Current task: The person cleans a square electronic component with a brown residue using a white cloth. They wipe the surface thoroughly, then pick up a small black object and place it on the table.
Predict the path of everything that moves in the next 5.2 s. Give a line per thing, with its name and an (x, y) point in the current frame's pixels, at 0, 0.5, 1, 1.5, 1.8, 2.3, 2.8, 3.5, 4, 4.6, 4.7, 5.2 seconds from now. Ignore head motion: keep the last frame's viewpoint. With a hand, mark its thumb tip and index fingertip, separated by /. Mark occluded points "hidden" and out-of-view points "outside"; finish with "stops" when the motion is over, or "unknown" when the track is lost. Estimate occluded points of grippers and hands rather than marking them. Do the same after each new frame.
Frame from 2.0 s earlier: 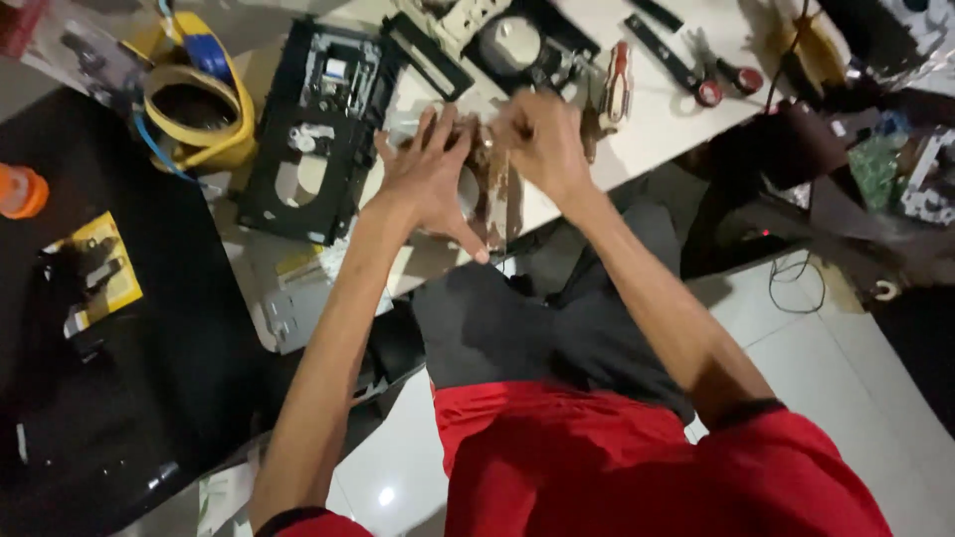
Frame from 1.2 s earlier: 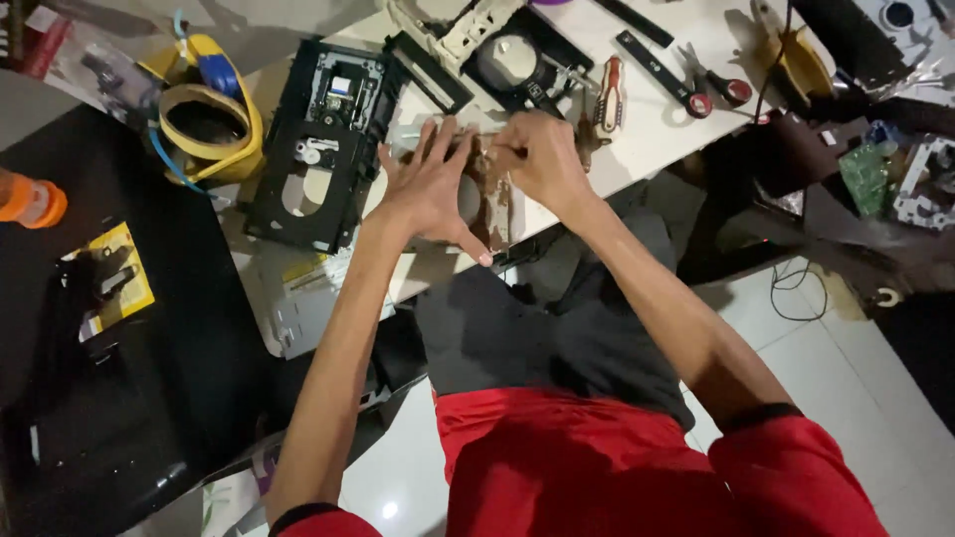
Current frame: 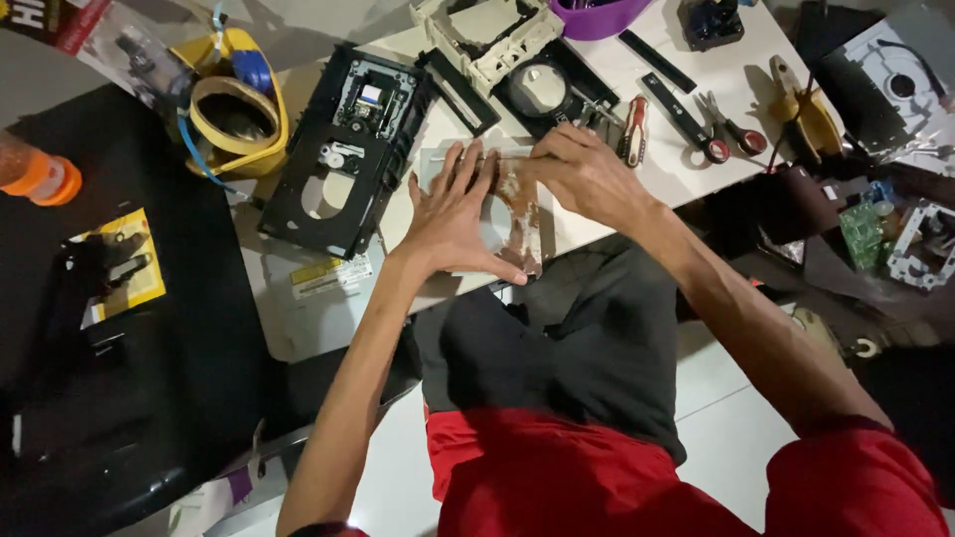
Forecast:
small brown sandpaper piece: (509, 169) (509, 168) (516, 174) (521, 195) (524, 207) (529, 229) (527, 236) hidden hidden (526, 166) (522, 164) (505, 186)
right hand: (534, 166)/(528, 174) (532, 164)/(526, 174) (531, 179)/(532, 182) (545, 202)/(531, 201) (540, 203)/(529, 193) (550, 234)/(531, 231) (539, 247)/(528, 240) (540, 225)/(531, 214) (540, 223)/(522, 217) (539, 172)/(528, 166) (534, 167)/(528, 166) (525, 189)/(509, 188)

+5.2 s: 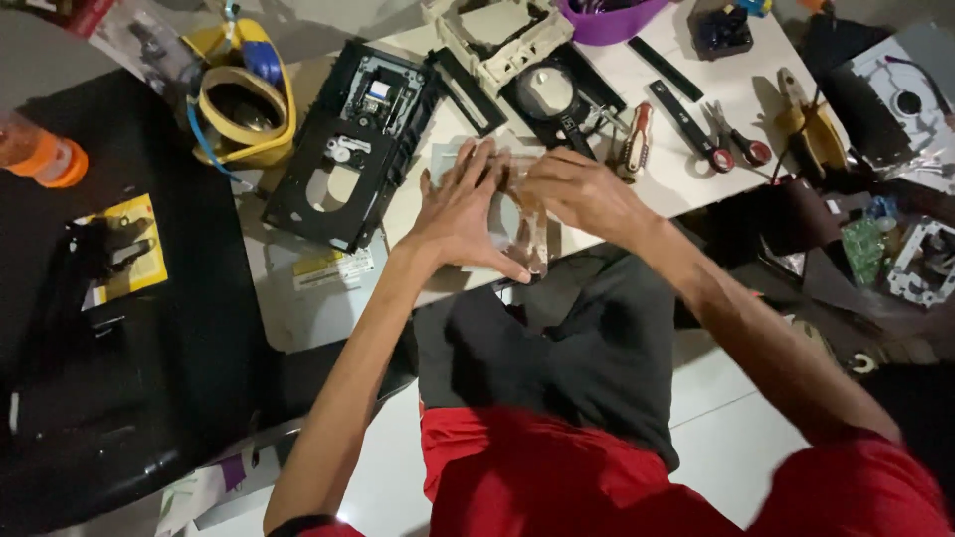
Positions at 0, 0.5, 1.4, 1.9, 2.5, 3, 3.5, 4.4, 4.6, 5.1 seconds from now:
small brown sandpaper piece: (513, 185) (522, 181) (520, 205) (524, 207) (530, 193) (524, 218) (526, 202) (511, 185) (516, 189) (523, 189)
right hand: (532, 189)/(517, 187) (540, 191)/(525, 186) (543, 222)/(524, 223) (535, 213)/(530, 217) (541, 196)/(534, 201) (541, 230)/(527, 234) (541, 216)/(522, 216) (518, 189)/(521, 192) (524, 212)/(522, 210) (545, 191)/(533, 200)

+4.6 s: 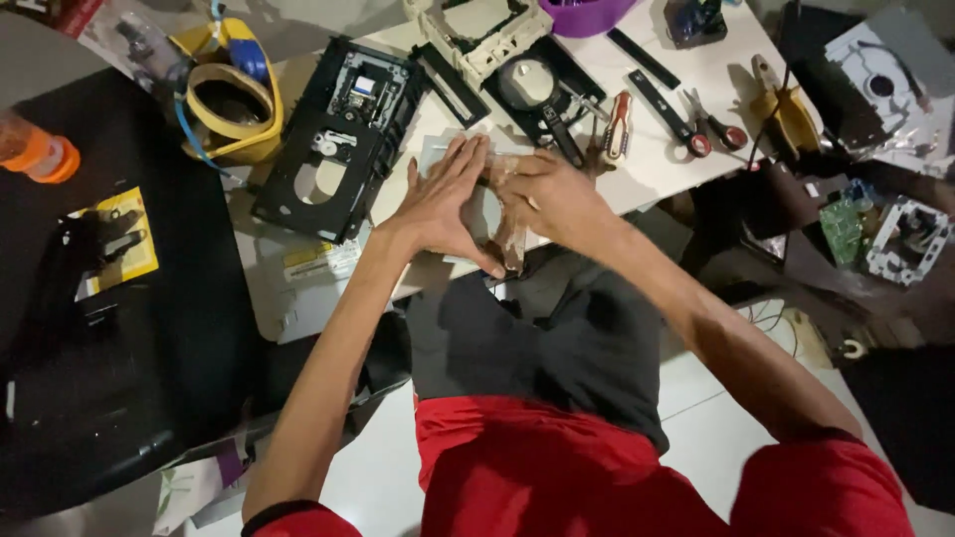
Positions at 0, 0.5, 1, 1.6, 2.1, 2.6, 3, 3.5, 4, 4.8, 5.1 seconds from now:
small brown sandpaper piece: (497, 178) (504, 177) (515, 173) (506, 180) (518, 215) (506, 232) (518, 196) (524, 206) (521, 221) (527, 217) (514, 235)
left hand: (508, 274)/(485, 138) (506, 277)/(487, 149) (509, 279)/(479, 149) (512, 270)/(385, 227) (510, 273)/(389, 221) (512, 269)/(396, 219) (515, 269)/(399, 217) (516, 278)/(402, 215) stops
right hand: (506, 200)/(504, 198) (525, 179)/(514, 188) (529, 181)/(518, 180) (521, 187)/(509, 184) (530, 217)/(527, 225) (525, 236)/(513, 247) (531, 200)/(530, 213) (530, 217)/(525, 215) (538, 234)/(551, 248) (539, 229)/(557, 248) (529, 248)/(537, 257)

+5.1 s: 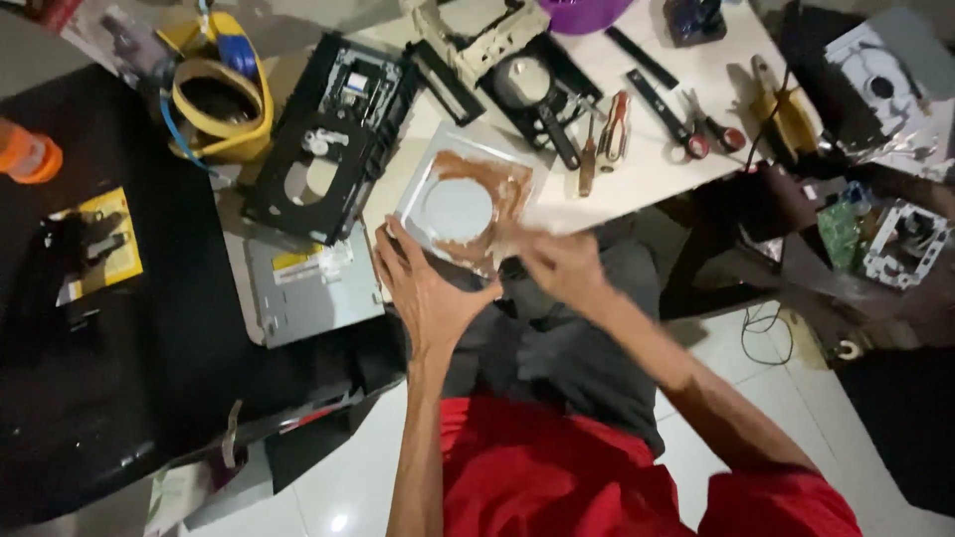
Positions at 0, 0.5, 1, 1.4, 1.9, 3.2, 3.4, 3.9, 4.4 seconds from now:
small brown sandpaper piece: (506, 237) (511, 232) (521, 218) (511, 225) (509, 238) (548, 185) (540, 187) (510, 238) (513, 222)
right hand: (522, 250)/(530, 260) (526, 248)/(530, 252) (531, 232)/(532, 233) (538, 226)/(516, 216) (522, 244)/(511, 241) (556, 188)/(548, 179) (549, 191)/(541, 192) (505, 239)/(522, 255) (524, 243)/(540, 247)

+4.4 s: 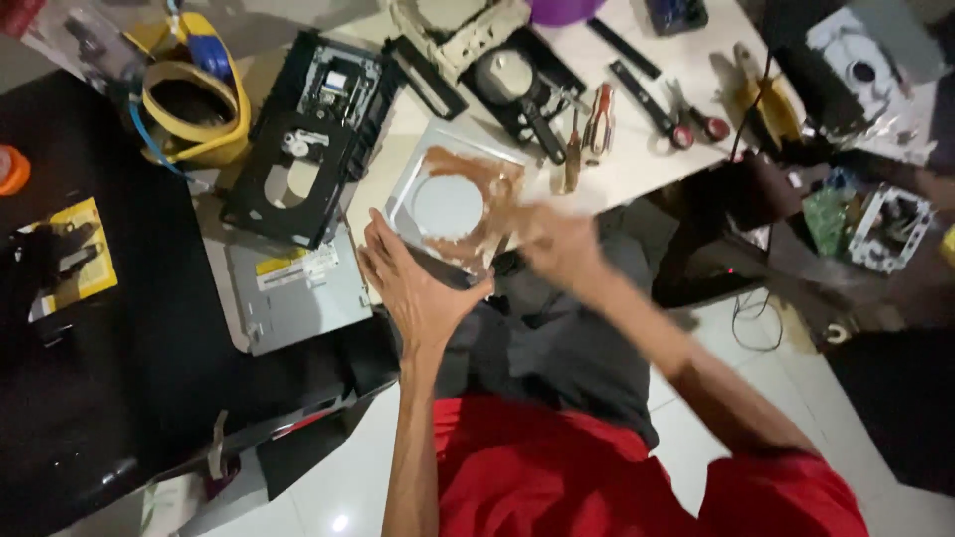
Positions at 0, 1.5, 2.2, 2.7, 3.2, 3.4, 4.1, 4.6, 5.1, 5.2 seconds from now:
small brown sandpaper piece: (498, 215) (512, 198) (507, 218) (514, 207) (513, 194) (510, 190) (483, 242) (570, 260) (563, 298) (557, 297)
left hand: (501, 268)/(375, 211) (501, 268)/(377, 212) (501, 270)/(385, 205) (499, 264)/(402, 201) (500, 264)/(402, 201) (494, 265)/(402, 203) (498, 269)/(404, 206) (532, 316)/(487, 285) (568, 295)/(560, 293) (559, 296)/(552, 298)
right hand: (510, 236)/(527, 240) (518, 207)/(514, 209) (512, 221)/(508, 228) (520, 218)/(536, 230) (516, 214)/(531, 217) (517, 200)/(516, 202) (491, 252)/(477, 246) (582, 256)/(577, 257) (572, 298)/(569, 294) (566, 297)/(560, 297)

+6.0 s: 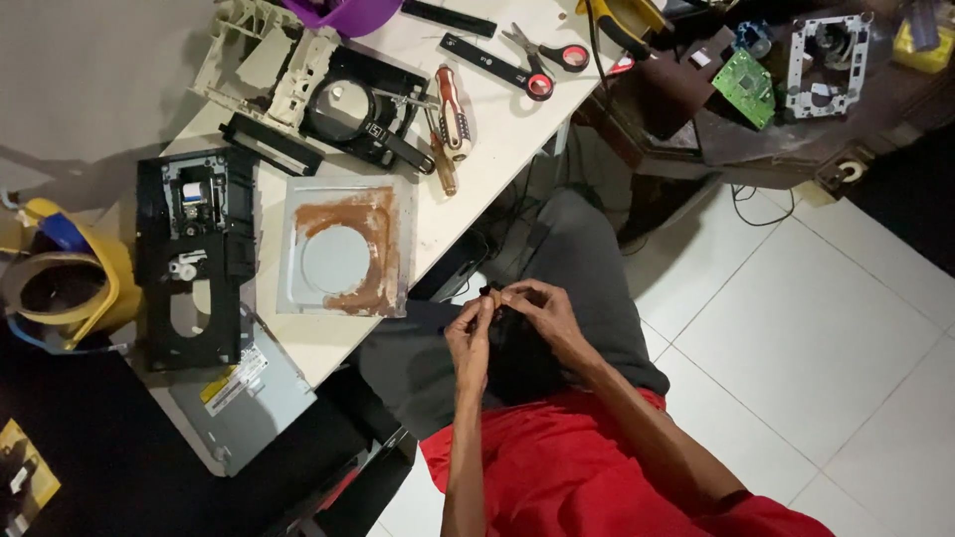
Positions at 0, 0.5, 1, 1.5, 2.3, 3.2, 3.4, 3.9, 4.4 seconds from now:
small brown sandpaper piece: (497, 297) (491, 298) (497, 296) (507, 278) (495, 135) stops
left hand: (491, 297)/(497, 301) (483, 299)/(486, 299) (493, 299)/(493, 300) (500, 276)/(500, 282) (485, 298)/(475, 278) (523, 294)/(522, 274) (494, 294)/(496, 278) (480, 302)/(486, 286) (489, 290)/(489, 272)
right hand: (500, 296)/(502, 290) (498, 296)/(500, 296) (497, 298)/(498, 295) (508, 279)/(517, 275) (509, 129)/(508, 117) outside (637, 51)/(644, 73) (553, 80)/(569, 47) (550, 52)/(559, 43)

